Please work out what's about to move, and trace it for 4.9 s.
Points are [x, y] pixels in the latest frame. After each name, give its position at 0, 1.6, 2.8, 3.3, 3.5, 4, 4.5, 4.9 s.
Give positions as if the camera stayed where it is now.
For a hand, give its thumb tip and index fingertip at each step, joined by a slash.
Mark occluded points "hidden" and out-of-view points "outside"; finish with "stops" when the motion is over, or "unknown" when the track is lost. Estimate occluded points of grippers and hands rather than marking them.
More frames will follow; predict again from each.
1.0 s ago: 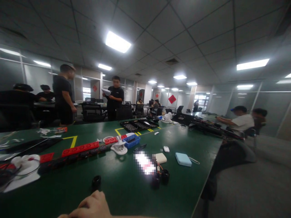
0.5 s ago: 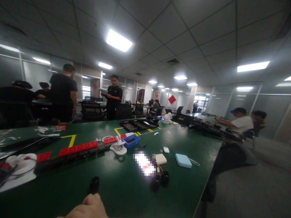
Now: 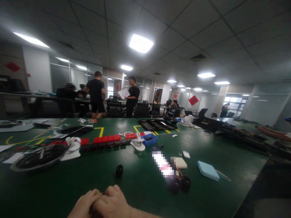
black cylindrical part: [96, 209] [101, 199] hidden hidden [107, 199] [104, 204] [103, 203] [96, 211]
right hand: outside/[96, 208] [105, 199]/[113, 194] unknown

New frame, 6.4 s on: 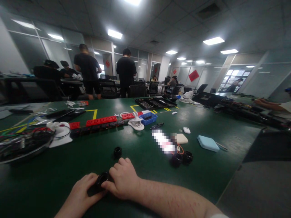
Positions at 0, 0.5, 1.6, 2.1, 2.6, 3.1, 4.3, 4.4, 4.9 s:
black cylindrical part: [100, 182] [102, 184] [99, 192] [95, 196] [102, 188] [96, 191] [99, 183] stops
left hand: [105, 188]/[103, 186] [106, 191]/[104, 188] [104, 194]/[104, 191] [99, 197]/[104, 189] [100, 193]/[104, 188] [97, 193]/[102, 188] [96, 187]/[101, 184] [97, 188]/[101, 184] [102, 186]/[102, 183]
right hand: [101, 188]/[113, 177] [96, 194]/[113, 178] [90, 203]/[102, 187] [98, 200]/[96, 190] [98, 197]/[102, 180] [99, 200]/[99, 187] [96, 206]/[102, 197] [97, 203]/[104, 196] [104, 189]/[108, 186]

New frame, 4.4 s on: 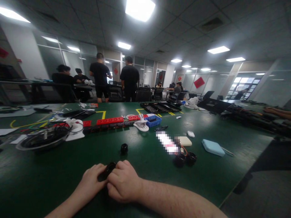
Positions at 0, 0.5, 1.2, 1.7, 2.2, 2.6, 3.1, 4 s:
black cylindrical part: [108, 172] [108, 171] [110, 172] [109, 177] [103, 182] [106, 180] [110, 174] [112, 172]
left hand: [106, 177]/[109, 175] [110, 177]/[110, 174] [112, 177]/[110, 175] [112, 182]/[111, 180] [105, 182]/[111, 178] [110, 181]/[112, 177] [113, 180]/[112, 177] [110, 180]/[110, 167]
right hand: [107, 187]/[113, 183] [113, 177]/[116, 175] [113, 172]/[113, 160] [108, 178]/[111, 170] [105, 187]/[104, 179] [111, 181]/[103, 170] [109, 180]/[111, 165] [109, 178]/[111, 165]

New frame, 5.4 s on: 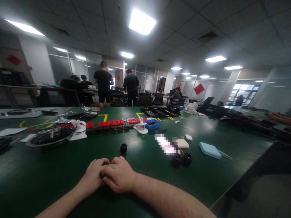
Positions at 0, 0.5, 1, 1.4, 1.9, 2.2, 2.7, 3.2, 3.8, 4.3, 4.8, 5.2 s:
black cylindrical part: [104, 171] [109, 167] [108, 166] [108, 167] [110, 170] [110, 170] [110, 170] [110, 171] [107, 173] [103, 174] [107, 170] [109, 167]
right hand: [104, 181]/[104, 174] [108, 180]/[112, 177] [115, 164]/[118, 166] [111, 165]/[116, 164] [103, 178]/[113, 164] [104, 179]/[112, 165] [107, 178]/[110, 164] [107, 178]/[110, 163] [103, 180]/[107, 166] [99, 190]/[108, 176] [101, 191]/[110, 181] [110, 174]/[116, 174]

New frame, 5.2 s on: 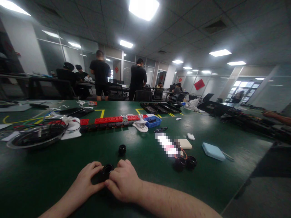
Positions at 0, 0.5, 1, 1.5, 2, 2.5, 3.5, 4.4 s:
black cylindrical part: [105, 173] [106, 173] [106, 177] [107, 181] [107, 181] [106, 180] hidden [105, 173]
left hand: [106, 180]/[106, 171] [106, 182]/[107, 172] [107, 185]/[108, 175] [106, 188]/[110, 178] [107, 186]/[111, 175] [106, 187]/[111, 174] [103, 183]/[111, 174] [103, 180]/[106, 170]
right hand: [106, 184]/[114, 183] [109, 174]/[118, 171] [102, 180]/[113, 172] [99, 189]/[109, 174] [102, 186]/[110, 175] [102, 187]/[110, 173] [97, 203]/[102, 191] [108, 186]/[114, 181]

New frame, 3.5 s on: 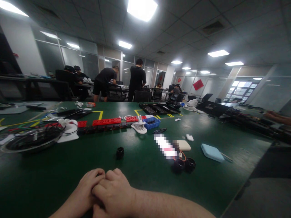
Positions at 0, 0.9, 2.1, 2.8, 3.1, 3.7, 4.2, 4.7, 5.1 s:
black cylindrical part: hidden [102, 177] [104, 181] [104, 185] [104, 184] [102, 187] [101, 189] [102, 188] [105, 176]
left hand: [100, 187]/[108, 178] [100, 184]/[103, 174] [103, 189]/[105, 178] [104, 193]/[107, 182] [103, 193]/[107, 184] [104, 194]/[109, 183] [104, 197]/[106, 183] [105, 202]/[102, 187] [84, 183]/[99, 169]
right hand: [93, 210]/[99, 196] [105, 191]/[111, 185] [100, 189]/[112, 177] [93, 200]/[106, 178] [97, 195]/[105, 179] [99, 191]/[105, 180] [100, 191]/[105, 182] [98, 191]/[105, 179] [112, 170]/[110, 166]

